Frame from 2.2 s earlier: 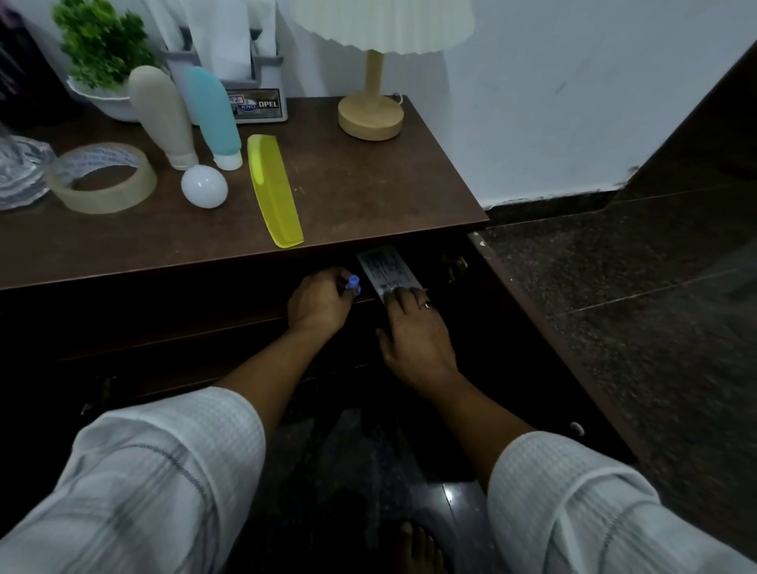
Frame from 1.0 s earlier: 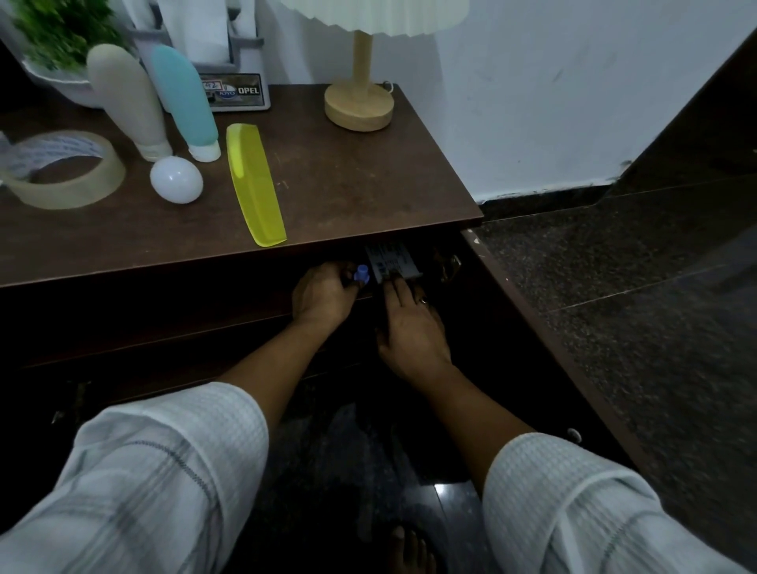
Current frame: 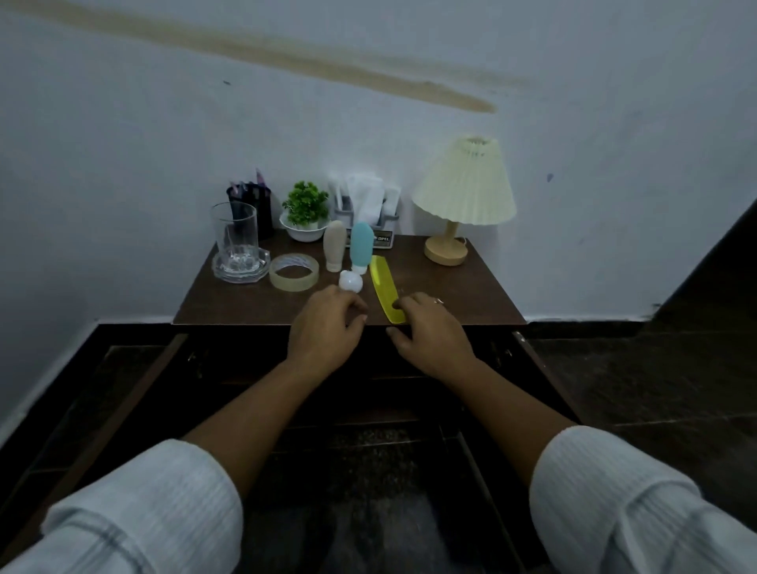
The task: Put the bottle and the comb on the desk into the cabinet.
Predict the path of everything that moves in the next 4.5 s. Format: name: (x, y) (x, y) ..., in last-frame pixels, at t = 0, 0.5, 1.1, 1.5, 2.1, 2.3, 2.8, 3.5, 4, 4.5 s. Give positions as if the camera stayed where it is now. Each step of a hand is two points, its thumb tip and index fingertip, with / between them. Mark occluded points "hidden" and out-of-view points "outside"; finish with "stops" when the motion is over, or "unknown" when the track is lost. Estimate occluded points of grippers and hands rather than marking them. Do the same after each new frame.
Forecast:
yellow comb: (386, 288) (395, 288) (435, 341) (458, 362) (458, 389) (446, 386) (418, 357) stops
white light bulb: (350, 281) (370, 319) (401, 380) (400, 387) (396, 389) (395, 388) (386, 368) (387, 357) (400, 354) (399, 355)
left hand: (363, 315)/(363, 307) (370, 294)/(371, 277) (401, 394)/(414, 373) (402, 398)/(414, 378) (398, 399)/(408, 380) (397, 395)/(405, 374) (385, 374)/(394, 357) (388, 367)/(388, 348) (402, 361)/(401, 343) (394, 382)/(381, 349)
right hand: (388, 330)/(398, 311) (401, 332)/(398, 312) (466, 398)/(458, 380) (498, 418)/(499, 412) (496, 424)/(497, 417) (476, 410)/(476, 406) (430, 389)/(428, 379) (421, 400)/(417, 380) (420, 403)/(421, 367) (421, 402)/(422, 383)

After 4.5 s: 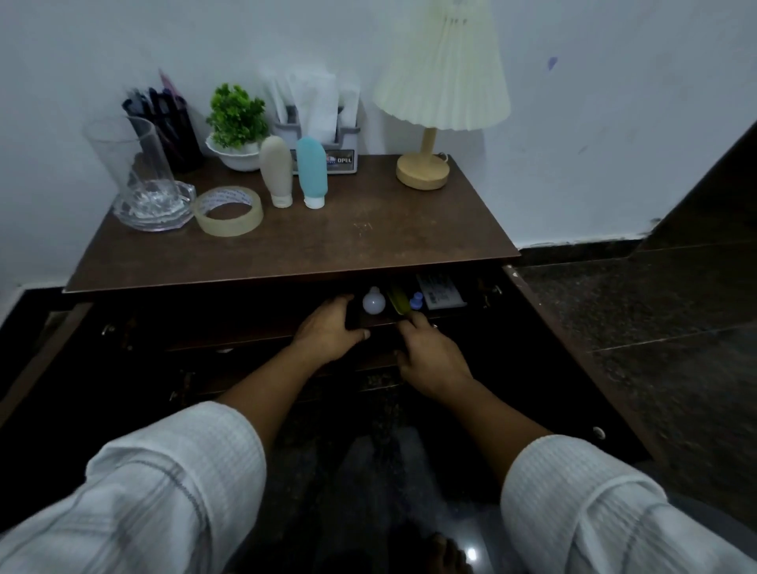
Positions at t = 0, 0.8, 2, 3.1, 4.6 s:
beige squeeze bottle: (276, 170) (276, 170) (304, 280) (320, 294) (324, 298)
light blue squeeze bottle: (312, 172) (312, 172) (341, 275) (345, 295) (346, 294)
left hand: (366, 335)/(351, 297) (270, 213)/(264, 199) (310, 297)/(297, 279) (323, 298)/(310, 294) (324, 337)/(316, 319)
right hand: (398, 354)/(398, 333) (325, 218)/(339, 200) (339, 303)/(349, 288) (350, 294)/(362, 302) (351, 349)/(340, 315)

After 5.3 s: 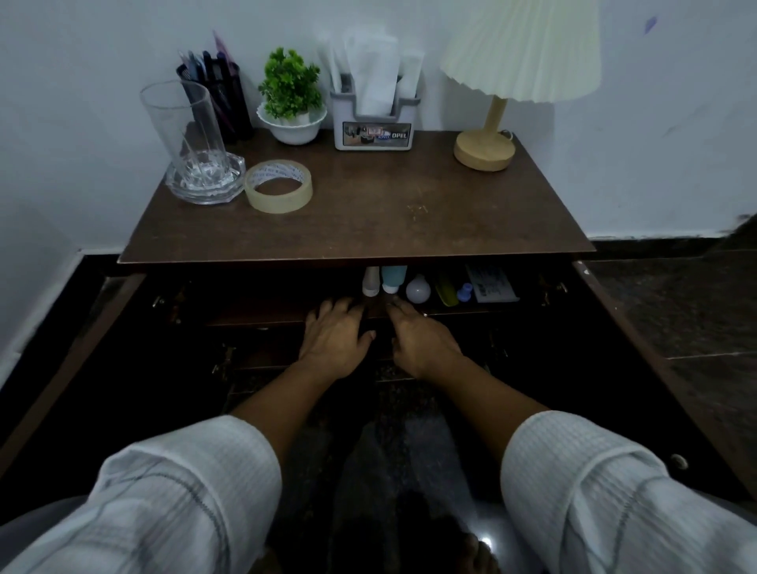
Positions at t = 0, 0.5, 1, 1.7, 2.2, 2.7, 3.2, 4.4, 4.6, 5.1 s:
roll of clear tape: (278, 186) (278, 186) (278, 185) (332, 273) (339, 317) (333, 291) (331, 286) stops
left hand: (371, 331)/(362, 305) (316, 284)/(311, 269) (287, 235)/(263, 196) (286, 297)/(300, 282) (305, 328)/(316, 316) (314, 308)/(312, 289) (307, 309)/(301, 294) (157, 206)/(163, 193) (161, 180)/(146, 155) (186, 196)/(166, 167)
right hand: (396, 344)/(389, 302) (362, 289)/(355, 281) (297, 227)/(300, 180) (346, 317)/(356, 294) (354, 344)/(355, 329) (343, 326)/(339, 307) (346, 317)/(350, 301) (257, 223)/(254, 208) (237, 202)/(252, 171) (217, 201)/(237, 163)

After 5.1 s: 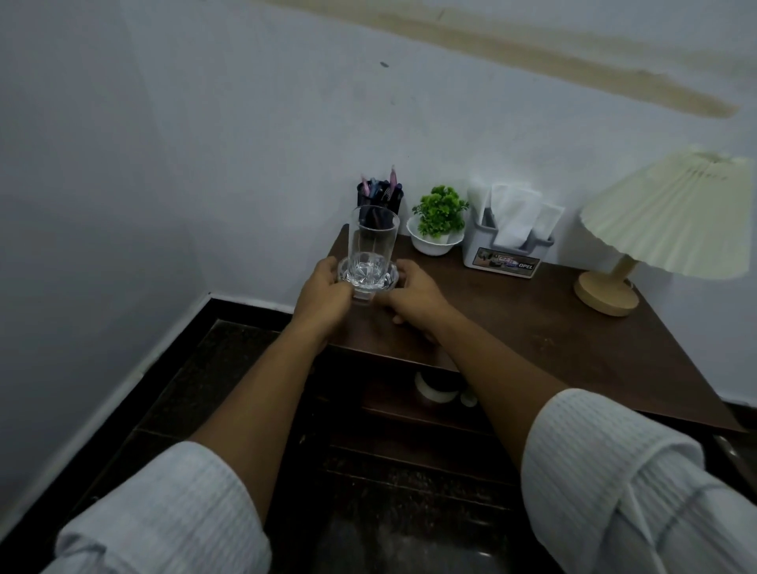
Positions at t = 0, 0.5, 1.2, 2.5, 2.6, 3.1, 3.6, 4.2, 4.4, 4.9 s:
drinking glass with glass dish: (370, 254) (397, 312) (396, 427) (378, 386) (377, 384) (375, 381) (373, 371) (376, 380) stops
dark wooden cabinet door: (231, 451) (231, 451) (231, 451) (231, 451) (231, 451) (231, 451) (231, 451) (231, 451) (233, 519) (231, 541)
left hand: (350, 290)/(335, 261) (361, 349)/(384, 338) (358, 448)/(379, 445) (351, 397)/(358, 376) (349, 395)/(351, 373) (350, 396)/(348, 379) (353, 393)/(348, 366) (301, 422)/(317, 416) (209, 445)/(233, 443) (161, 542)/(212, 527)
right hand: (372, 298)/(390, 268) (392, 373)/(415, 330) (401, 504)/(422, 420) (379, 426)/(384, 388) (377, 421)/(385, 385) (390, 408)/(399, 388) (389, 403)/(398, 378) (368, 445)/(369, 414) (329, 483)/(332, 446) (244, 571)/(244, 531)

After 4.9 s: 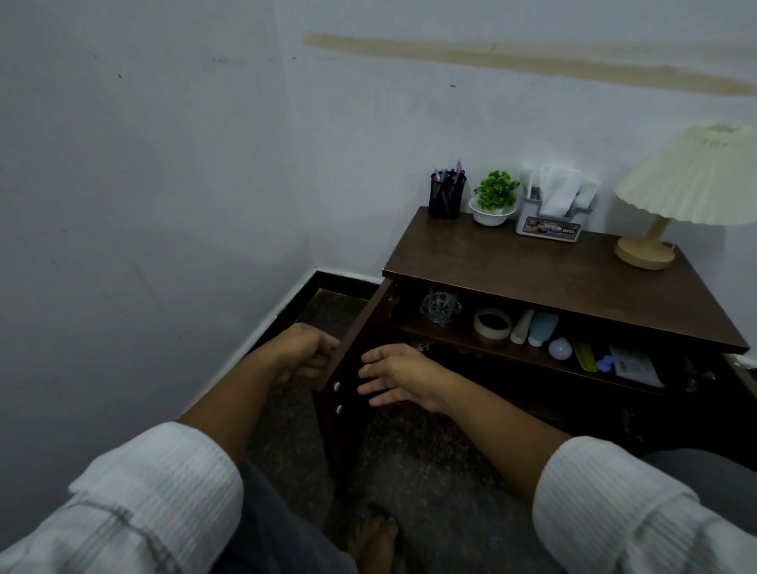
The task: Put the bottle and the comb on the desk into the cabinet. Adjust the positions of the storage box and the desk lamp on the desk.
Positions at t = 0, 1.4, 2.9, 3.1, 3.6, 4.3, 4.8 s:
dark wooden cabinet door: (352, 373) (453, 337) stops
dark wooden cabinet door: (739, 402) (724, 491) (593, 407) (594, 396) (582, 395) (562, 406) (562, 406)
left hand: (323, 353)/(346, 353) (646, 387)/(659, 380) (528, 353)/(545, 348) (524, 336)/(537, 328) (533, 325)/(536, 326) (522, 242)/(511, 226) (529, 242)/(521, 219)
right hand: (365, 372)/(362, 362) (715, 363)/(699, 360) (587, 366)/(573, 361) (568, 343)/(557, 336) (556, 327)/(544, 327) (575, 246)/(586, 233) (568, 243)/(584, 223)

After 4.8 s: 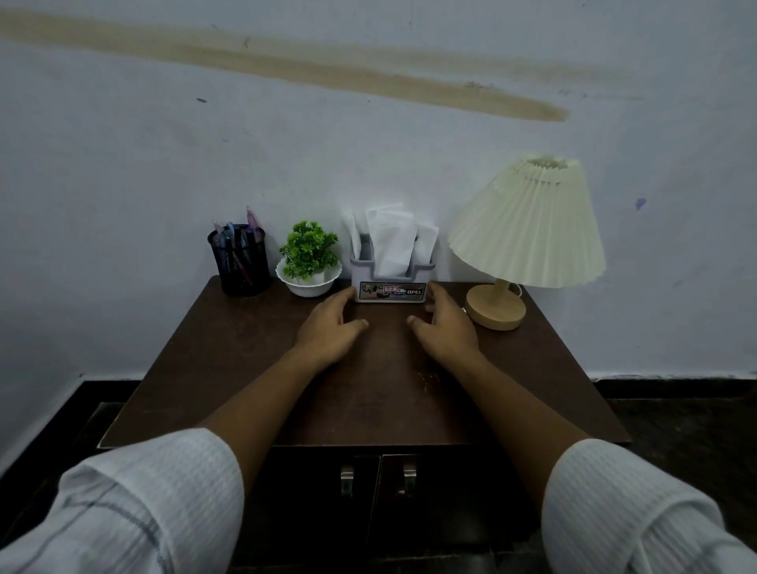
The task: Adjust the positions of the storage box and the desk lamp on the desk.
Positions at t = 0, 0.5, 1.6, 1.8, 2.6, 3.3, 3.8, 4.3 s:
left hand: (363, 320)/(351, 285) (362, 325)/(356, 289) (290, 308)/(280, 265) (287, 311)/(278, 266) (223, 301)/(226, 269) (302, 357)/(307, 328) (480, 363)/(471, 316) (479, 356)/(473, 307)
right hand: (411, 317)/(426, 284) (418, 318)/(429, 284) (310, 326)/(318, 293) (310, 326)/(319, 295) (239, 319)/(247, 283) (353, 358)/(351, 336) (516, 345)/(522, 322) (509, 337)/(523, 311)

